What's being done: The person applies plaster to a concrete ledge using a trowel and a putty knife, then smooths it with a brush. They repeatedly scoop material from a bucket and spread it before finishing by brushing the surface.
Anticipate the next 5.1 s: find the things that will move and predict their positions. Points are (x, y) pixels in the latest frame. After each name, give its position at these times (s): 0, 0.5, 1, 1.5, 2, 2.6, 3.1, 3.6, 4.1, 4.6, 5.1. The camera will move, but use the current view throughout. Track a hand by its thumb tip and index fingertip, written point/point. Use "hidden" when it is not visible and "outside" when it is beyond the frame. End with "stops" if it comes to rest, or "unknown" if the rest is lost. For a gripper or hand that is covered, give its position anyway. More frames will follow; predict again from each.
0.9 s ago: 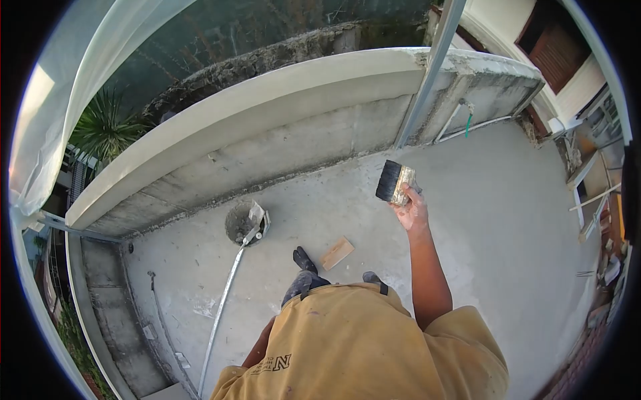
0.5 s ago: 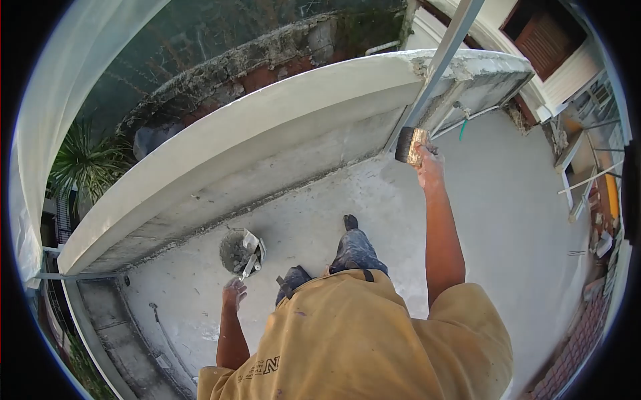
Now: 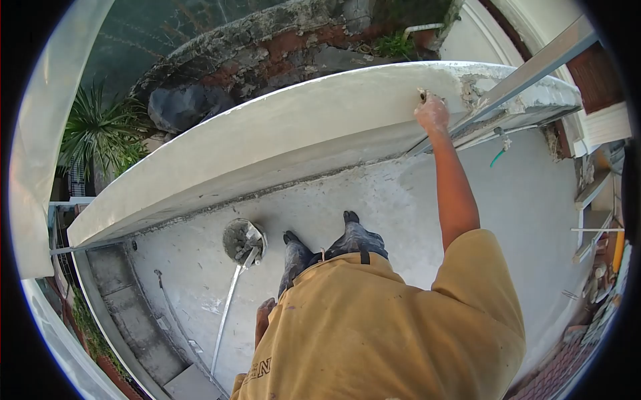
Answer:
wide wooden-handled brush: (424, 97) (343, 118) (318, 80) (417, 72) (215, 123) (301, 86) (176, 144) (371, 79) (134, 184) (320, 100) (149, 181)
left hand: (273, 301)/(273, 296) (244, 254)/(247, 251) (253, 280)/(256, 279) (232, 268)/(235, 267) (244, 255)/(248, 254) (257, 280)/(262, 280) (238, 280)/(242, 279) (275, 280)/(280, 279) (234, 285)/(240, 284) (259, 282)/(267, 282) (253, 285)/(262, 284)
right hand: (419, 107)/(425, 96) (344, 115)/(355, 114) (317, 93)/(322, 88) (416, 67)/(423, 63) (220, 128)/(219, 120) (303, 91)/(300, 81) (182, 145)/(177, 141) (372, 82)/(371, 70) (138, 183)/(138, 182) (324, 109)/(321, 94) (156, 185)/(155, 180)

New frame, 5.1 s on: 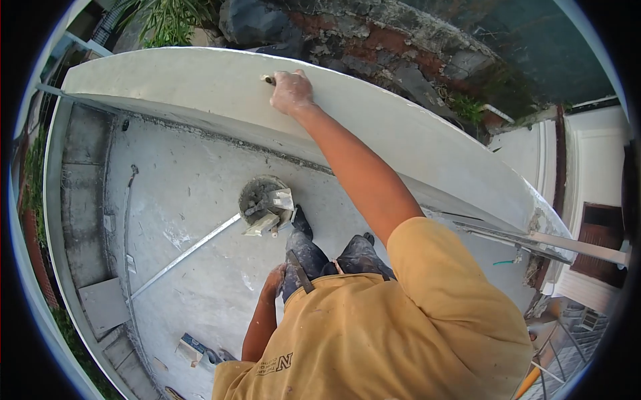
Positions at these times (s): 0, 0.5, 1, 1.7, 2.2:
wide wooden-handled brush: (269, 80) (497, 179) (402, 144) (261, 194) (255, 205)
left hand: (286, 265)/(292, 266) (317, 279)/(318, 278) (321, 277)/(309, 275) (261, 268)/(249, 266) (266, 264)/(255, 261)
right hand: (278, 93)/(278, 87) (498, 189)/(501, 176) (405, 152)/(405, 134) (259, 197)/(264, 196) (260, 209)/(261, 203)

